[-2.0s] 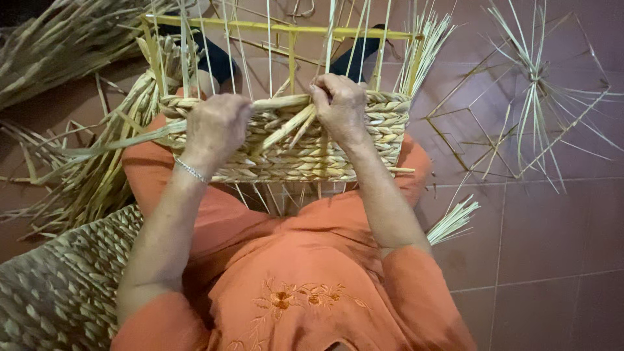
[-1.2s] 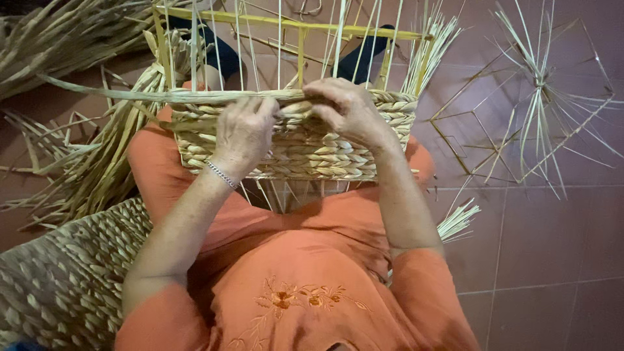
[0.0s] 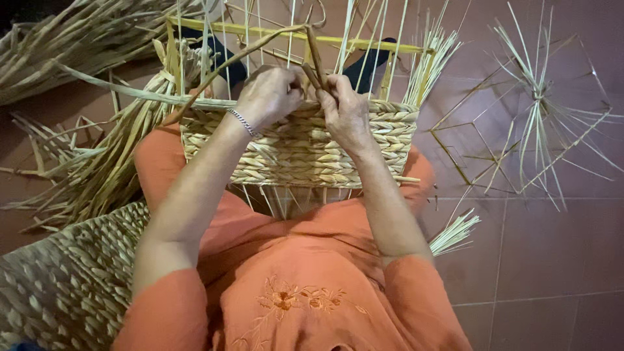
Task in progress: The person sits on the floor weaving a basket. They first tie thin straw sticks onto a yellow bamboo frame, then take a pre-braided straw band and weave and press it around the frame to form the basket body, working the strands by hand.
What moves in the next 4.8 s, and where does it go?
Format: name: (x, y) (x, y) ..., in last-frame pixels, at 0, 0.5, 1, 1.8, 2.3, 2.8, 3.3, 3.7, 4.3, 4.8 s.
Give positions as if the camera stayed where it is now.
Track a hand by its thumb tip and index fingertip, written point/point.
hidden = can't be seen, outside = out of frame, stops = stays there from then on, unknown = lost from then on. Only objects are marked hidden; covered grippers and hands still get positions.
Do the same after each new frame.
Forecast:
long straw weaving strand: (239, 55) (267, 46) (276, 58) (253, 81) (362, 48) (316, 68) (285, 79) (275, 83) (271, 91) (110, 81)
left hand: (294, 93)/(293, 91) (303, 91)/(307, 88) (299, 87)/(306, 76) (293, 97)/(296, 69) (280, 95)/(282, 94) (256, 95)/(259, 96) (227, 92)/(233, 96) (211, 95)/(220, 99) (225, 113)/(224, 107) (182, 114)/(189, 120)
right hand: (321, 91)/(327, 81) (323, 82)/(336, 66) (311, 94)/(314, 94) (317, 81)/(307, 55) (329, 96)/(347, 69) (314, 109)/(313, 89) (371, 103)/(370, 94) (407, 111)/(405, 108) (414, 110)/(408, 105) (405, 105)/(421, 93)

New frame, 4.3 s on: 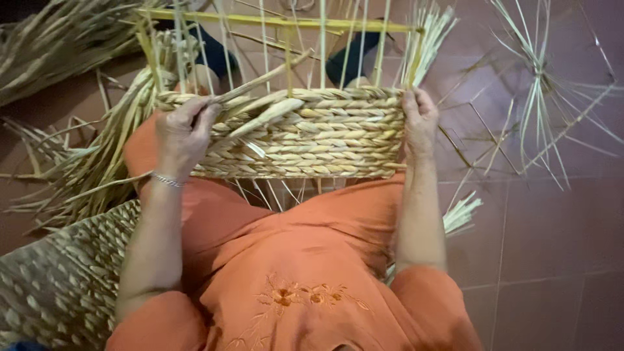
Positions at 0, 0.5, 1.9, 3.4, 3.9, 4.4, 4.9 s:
woven straw basket on yellow frame: (285, 119) (284, 121) (295, 119) (302, 119) (299, 121) (301, 120) (296, 119)
long straw weaving strand: (132, 178) (132, 178) (158, 137) (233, 36) (204, 60) (241, 96) (237, 95)
long straw weaving strand: (258, 81) (92, 80) (154, 70) (111, 190) (111, 190) (111, 190) (236, 119)
left hand: (214, 106)/(212, 100) (170, 110)/(177, 116) (274, 101)/(279, 96) (272, 71)/(269, 68) (255, 103)/(263, 105) (229, 97)/(220, 95) (223, 129)/(213, 112)
right hand: (408, 93)/(403, 88) (398, 89)/(413, 75) (284, 85)/(281, 79) (285, 83)/(282, 77) (275, 87)/(272, 82) (271, 82)/(274, 83) (275, 82)/(254, 64)

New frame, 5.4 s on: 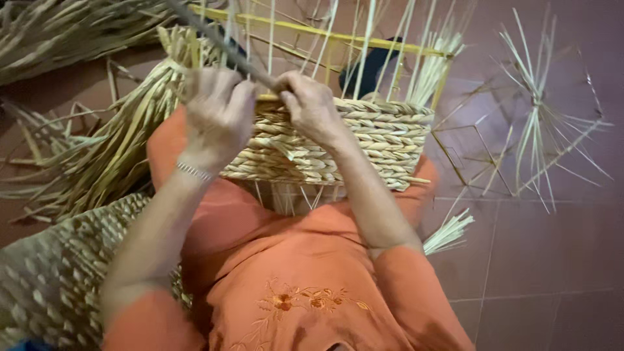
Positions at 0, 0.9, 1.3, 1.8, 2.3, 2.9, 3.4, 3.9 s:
woven straw basket on yellow frame: (317, 125) (319, 129) (321, 129) (316, 127) (326, 126) (325, 129) (329, 125) (335, 122)
long straw weaving strand: (265, 98) (261, 119) (248, 125) (235, 85) (220, 41) (233, 84) (226, 92) (218, 96)
long straw weaving strand: (226, 49) (141, 78) (134, 105) (223, 97) (140, 105) (235, 126) (213, 134) (220, 154)
left hand: (252, 88)/(248, 91) (258, 96)/(254, 77) (228, 92)/(220, 87) (206, 91)/(205, 97) (262, 69)/(259, 72) (234, 95)/(223, 64) (197, 85)/(187, 93) (175, 96)/(163, 85)
right hand: (281, 95)/(279, 88) (278, 96)/(276, 89) (278, 82)/(282, 76) (262, 98)/(256, 84) (281, 90)/(274, 80) (265, 93)/(261, 85) (275, 84)/(275, 81) (297, 92)/(296, 82)

